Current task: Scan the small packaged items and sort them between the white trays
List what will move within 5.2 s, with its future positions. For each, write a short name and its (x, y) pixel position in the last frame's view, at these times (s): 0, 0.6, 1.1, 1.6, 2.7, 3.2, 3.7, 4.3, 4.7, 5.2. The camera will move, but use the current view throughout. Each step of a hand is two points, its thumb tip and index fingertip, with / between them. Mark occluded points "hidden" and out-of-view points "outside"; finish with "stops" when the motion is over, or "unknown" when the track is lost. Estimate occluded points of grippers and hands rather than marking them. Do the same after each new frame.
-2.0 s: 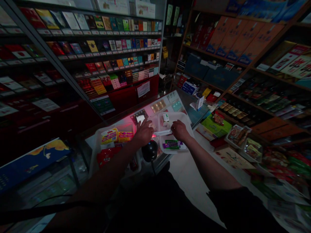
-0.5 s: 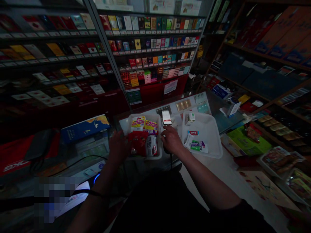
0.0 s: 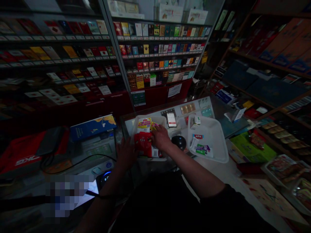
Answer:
red snack packet: (145, 140) (147, 142) (151, 138) (166, 126) (184, 125) (183, 127) (185, 126) (201, 132) (211, 143) (208, 145)
left hand: (137, 150)/(136, 147) (137, 152)/(138, 148) (139, 148)/(140, 146) (151, 134)/(152, 134) (171, 127)/(172, 129) (170, 130)/(171, 131) (174, 128)/(175, 129) (193, 131)/(193, 133) (202, 143)/(202, 145) (207, 152)/(208, 151)
right hand: (151, 137)/(151, 133) (155, 136)/(153, 138) (159, 132)/(158, 134) (177, 123)/(176, 125) (195, 123)/(194, 124) (195, 125)/(193, 126) (198, 124)/(196, 125) (219, 131)/(214, 130) (230, 140)/(226, 140) (226, 142)/(225, 139)

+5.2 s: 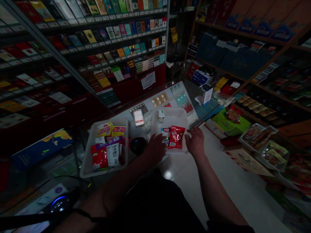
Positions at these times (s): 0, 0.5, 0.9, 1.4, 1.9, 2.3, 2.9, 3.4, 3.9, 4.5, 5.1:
long white stick packet: hidden hidden hidden hidden hidden hidden (98, 142) (107, 136) (123, 133) (130, 133) (135, 131)
left hand: (164, 151)/(166, 149) (138, 156)/(142, 154) (100, 158)/(105, 156) (83, 154)/(85, 149) (86, 150)/(87, 144) (84, 147)/(89, 139) (87, 145)/(93, 142) (93, 138)/(98, 137) (109, 134)/(112, 135) (116, 133)/(119, 135) (122, 131)/(124, 133)
right hand: (186, 134)/(185, 131) (169, 134)/(168, 130) (140, 138)/(139, 136) (100, 146)/(102, 145) (99, 140)/(104, 138) (103, 139)/(106, 138) (106, 138)/(108, 137) (119, 132)/(119, 132) (135, 130)/(134, 130) (141, 130)/(140, 130) (146, 128)/(146, 129)

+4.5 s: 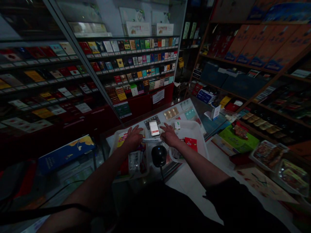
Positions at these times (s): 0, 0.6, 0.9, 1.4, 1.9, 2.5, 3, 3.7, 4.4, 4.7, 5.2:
long white stick packet: (153, 140) (158, 139) (165, 137) (182, 143) (192, 154) (184, 155) stops
purple candy stick: (128, 152) (128, 152) (128, 152) (128, 152) (128, 152) (128, 152) (128, 152) (128, 152) (132, 149) (134, 146) (142, 142)
left hand: (141, 139)/(142, 141) (147, 138)/(147, 140) (154, 137)/(155, 139) (171, 142)/(171, 143) (180, 149)/(179, 150) (161, 150)/(161, 149) (119, 155)/(121, 152) (121, 157)/(121, 151) (118, 156)/(121, 154) (118, 150)/(121, 150) (128, 145)/(130, 146)
right hand: (162, 138)/(160, 138) (167, 136)/(166, 137) (174, 136)/(173, 137) (190, 141)/(188, 141) (199, 150)/(196, 149) (180, 143)/(178, 142) (149, 144)/(149, 144) (140, 149)/(138, 144) (142, 147)/(141, 144) (144, 142)/(143, 143) (153, 139)/(153, 141)

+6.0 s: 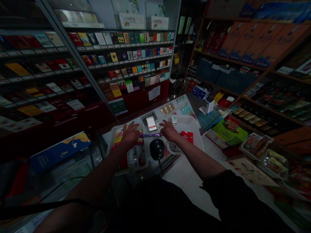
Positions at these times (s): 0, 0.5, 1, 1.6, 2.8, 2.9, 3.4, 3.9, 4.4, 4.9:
purple candy stick: (150, 135) (150, 136) (153, 135) (169, 134) (184, 143) stops
left hand: (139, 135)/(139, 137) (139, 135)/(139, 138) (143, 134)/(143, 137) (160, 133)/(160, 135) (172, 148)/(173, 148) (164, 150)/(165, 150) (126, 162)/(127, 157) (128, 154)/(131, 147) (126, 154)/(128, 153) (119, 152)/(122, 154)
right hand: (161, 133)/(161, 134) (161, 134)/(160, 135) (164, 133)/(163, 134) (181, 132)/(179, 134) (194, 145)/(192, 144) (189, 148)/(187, 147) (149, 165)/(146, 164) (137, 166)/(139, 163) (138, 166)/(137, 165) (139, 161)/(135, 159)

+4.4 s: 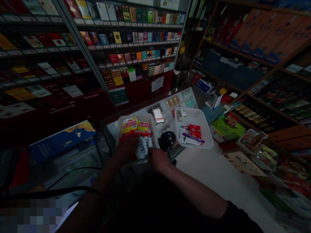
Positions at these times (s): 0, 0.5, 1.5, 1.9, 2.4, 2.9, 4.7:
white and clear snack packet with black lettering: (142, 148) (141, 147) (156, 133) (160, 126) stops
left hand: (137, 144)/(139, 144) (133, 143)/(134, 144) (146, 134)/(147, 135) (151, 126)/(151, 127) (152, 127)/(152, 129) (152, 126)/(152, 128) (155, 123)/(155, 124)
right hand: (150, 157)/(149, 156) (152, 152)/(147, 150) (170, 127)/(168, 129) (173, 122)/(171, 124) (173, 124)/(170, 124) (172, 125)/(170, 126) (173, 127)/(172, 129)

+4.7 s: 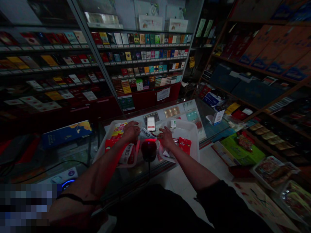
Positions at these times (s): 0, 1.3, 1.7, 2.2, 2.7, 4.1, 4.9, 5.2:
white and clear snack packet with black lettering: (148, 135) (147, 135) (144, 136) (144, 136) (151, 135) (179, 141) stops
left hand: (139, 131)/(140, 132) (141, 132)/(140, 135) (137, 134)/(136, 134) (137, 132)/(137, 134) (143, 130)/(143, 131) (140, 159)/(140, 159) (96, 169)/(98, 165) (97, 156)/(99, 152)
right hand: (158, 138)/(157, 139) (157, 136)/(156, 137) (154, 134)/(153, 134) (154, 134)/(152, 135) (161, 132)/(160, 133) (180, 149)/(178, 149) (121, 166)/(118, 166) (114, 154)/(112, 153)

